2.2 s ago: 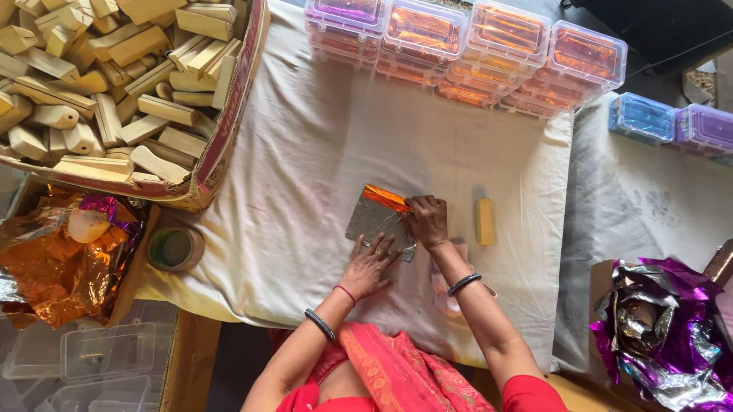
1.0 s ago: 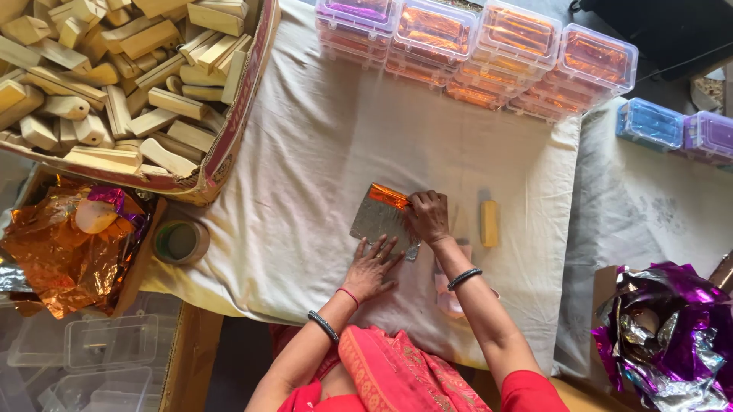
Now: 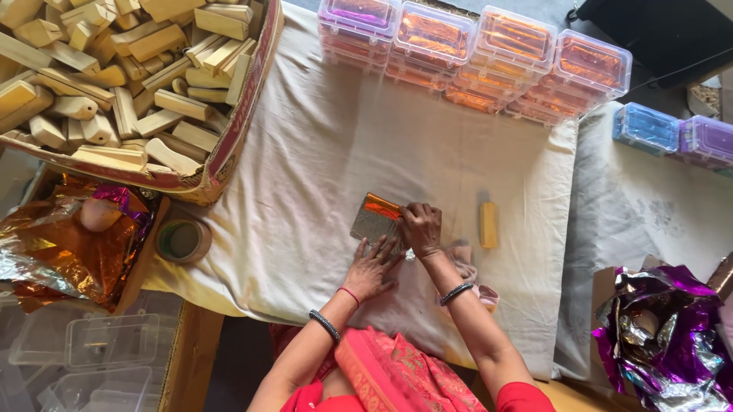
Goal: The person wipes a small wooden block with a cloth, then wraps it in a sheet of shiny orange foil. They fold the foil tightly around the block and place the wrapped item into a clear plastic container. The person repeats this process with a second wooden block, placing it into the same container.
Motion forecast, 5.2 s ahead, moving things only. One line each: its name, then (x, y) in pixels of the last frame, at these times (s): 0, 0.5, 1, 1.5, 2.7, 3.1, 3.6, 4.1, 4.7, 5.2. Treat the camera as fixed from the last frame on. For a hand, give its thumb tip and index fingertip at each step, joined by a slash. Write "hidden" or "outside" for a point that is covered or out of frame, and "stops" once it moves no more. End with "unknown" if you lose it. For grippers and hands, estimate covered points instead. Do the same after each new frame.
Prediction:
block wrapped in orange foil: (384, 215) (381, 217) (379, 221) (376, 226) (413, 182) (438, 157) (449, 165) (444, 171) stops
small wooden block: (488, 225) (488, 225) (488, 225) (488, 225) (488, 225) (488, 225) (470, 228) (452, 230) (462, 216) (462, 221)
orange and silver foil sheet: (60, 246) (60, 246) (60, 246) (60, 246) (60, 246) (60, 246) (60, 246) (60, 246) (60, 246) (77, 261)
left hand: (396, 285)/(403, 252) (395, 285)/(402, 252) (394, 285)/(402, 253) (392, 284)/(400, 255) (385, 285)/(392, 261) (386, 285)/(394, 261) (385, 285)/(392, 262) (381, 293)/(385, 270) (231, 286)/(224, 271) (73, 292)/(70, 285)
right hand: (397, 218)/(400, 208) (396, 221)/(399, 215) (395, 225)/(396, 213) (389, 241)/(389, 226) (416, 197)/(422, 185) (449, 177)/(451, 160) (455, 193)/(471, 172) (456, 245)/(457, 224) (454, 241)/(471, 222) (454, 244)/(470, 226)

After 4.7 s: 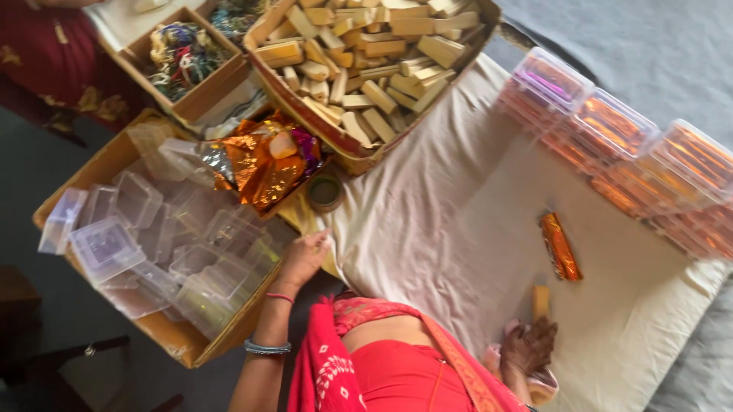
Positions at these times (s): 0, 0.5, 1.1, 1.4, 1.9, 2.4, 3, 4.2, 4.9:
orange and silver foil sheet: (250, 162) (242, 172) (247, 162) (251, 160) (255, 141) (449, 231) (451, 247) (457, 271) (473, 273)
left hand: (329, 243)/(329, 230) (228, 191)/(228, 186) (249, 175)/(245, 177) (253, 158)/(249, 161) (240, 147)/(246, 148) (435, 237)/(438, 236) (436, 291)/(439, 286) (442, 318)/(456, 297) (436, 307)/(456, 282)
right hand: (521, 323)/(547, 315) (519, 328)/(543, 320) (516, 326)/(539, 319) (517, 327)/(539, 320) (514, 330)/(537, 323) (525, 328)/(542, 318) (448, 280)/(483, 276) (490, 285)/(495, 281) (496, 278)/(513, 270)

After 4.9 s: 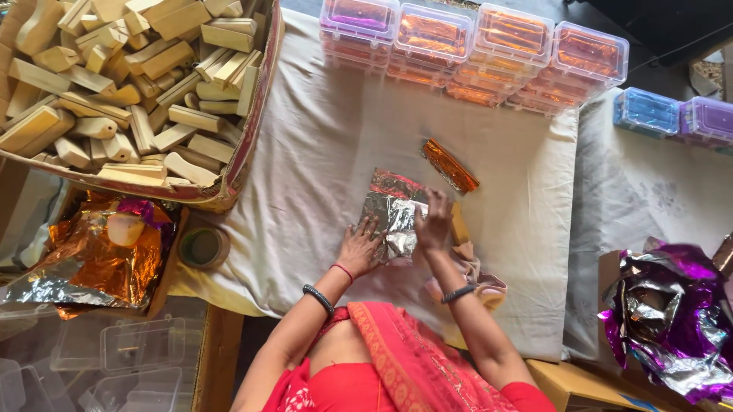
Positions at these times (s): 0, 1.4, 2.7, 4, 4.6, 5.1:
small wooden block: (459, 223) (452, 205) (394, 202) (394, 199) (396, 200) hidden
left hand: (382, 263)/(387, 230) (394, 265)/(403, 229) stops
right hand: (416, 208)/(425, 192) (450, 219)/(462, 204) (402, 201)/(401, 195) (403, 207)/(402, 186) (408, 189)/(406, 184) (402, 212)/(401, 203)

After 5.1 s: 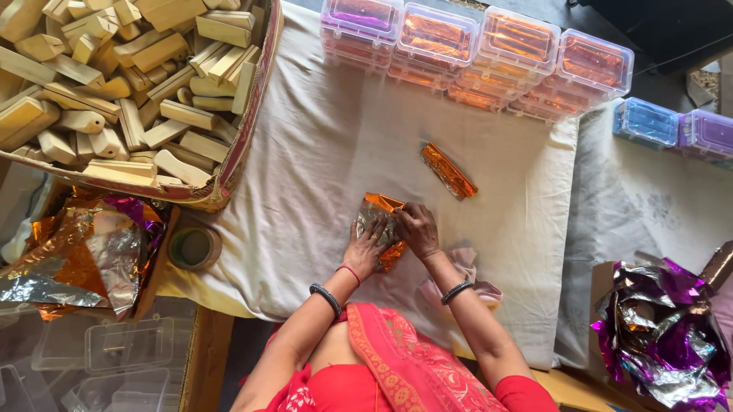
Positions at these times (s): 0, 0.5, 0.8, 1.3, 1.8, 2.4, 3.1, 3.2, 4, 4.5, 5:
orange and silver foil sheet: (383, 225) (383, 228) (390, 226) (397, 220) (391, 216) (391, 226) (386, 228) (387, 228) (389, 226) (388, 225) (388, 217)
left hand: (384, 271)/(397, 238) (388, 278)/(395, 272) (384, 225)/(391, 206) (376, 236)/(383, 210) (371, 236)/(382, 212) (370, 238)/(381, 217) (390, 278)/(400, 262) (390, 281)/(399, 263) (395, 233)/(384, 219) (370, 224)/(371, 217) (361, 214)/(364, 208)
right hand: (398, 219)/(397, 209) (398, 226)/(396, 207) (393, 230)/(397, 207) (427, 230)/(429, 222) (410, 203)/(412, 201) (407, 219)/(411, 208) stops

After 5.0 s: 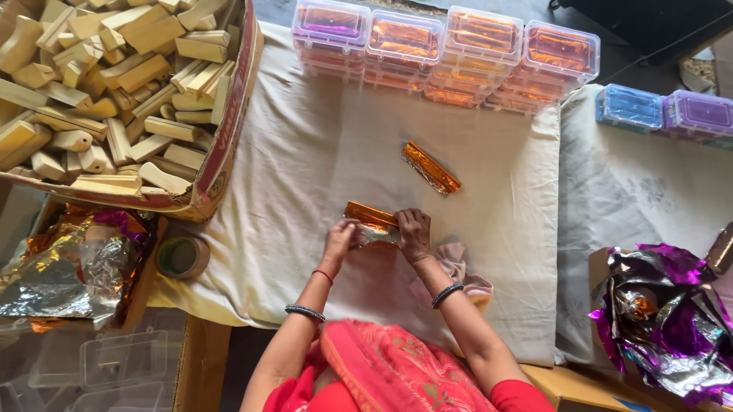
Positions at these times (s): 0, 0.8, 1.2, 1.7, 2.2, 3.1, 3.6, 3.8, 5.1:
orange and silver foil sheet: (373, 223) (376, 225) (367, 231) (372, 227) (369, 227) (359, 232) (362, 231) (363, 231) (366, 219)
left hand: (349, 222)/(353, 217) (369, 230)/(369, 219) (379, 269)/(371, 258) (367, 210)/(371, 223) (369, 212)/(368, 226) (390, 295)/(391, 269) (389, 297)/(396, 265) (388, 297)/(397, 266) (389, 291)/(398, 255)
right hand: (389, 228)/(394, 216) (395, 225)/(395, 218) (388, 230)/(393, 218) (386, 231)/(393, 220) (386, 223)/(387, 217) (378, 235)/(381, 224) (382, 226)/(387, 208) stops

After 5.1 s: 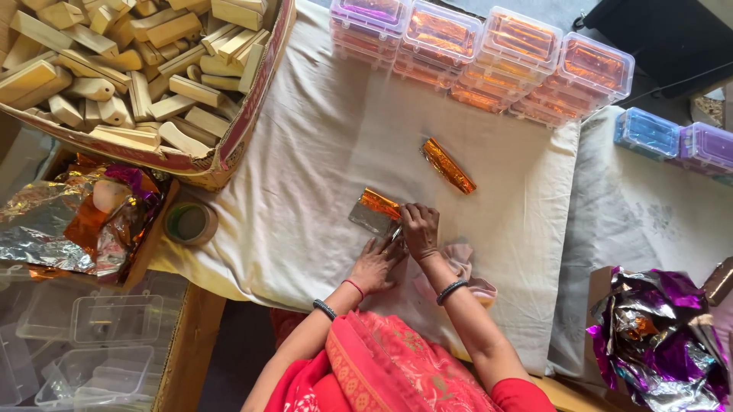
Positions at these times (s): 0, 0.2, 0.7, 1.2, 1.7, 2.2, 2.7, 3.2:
orange and silver foil sheet: (379, 212) (378, 212) (379, 213) (372, 219) (367, 224) (394, 197) (424, 169) (426, 171)
left hand: (395, 286)/(406, 251) (393, 287)/(406, 252) (392, 287)/(405, 253) (392, 286)/(401, 256) (386, 286)/(391, 265) (381, 289)/(390, 266) stops
right hand: (400, 219)/(401, 205) (397, 220)/(402, 205) (395, 224)/(400, 203) (389, 229)/(391, 224) (387, 249)/(380, 231) (408, 217)/(407, 201) (433, 189)/(435, 173) (435, 199)/(444, 178)

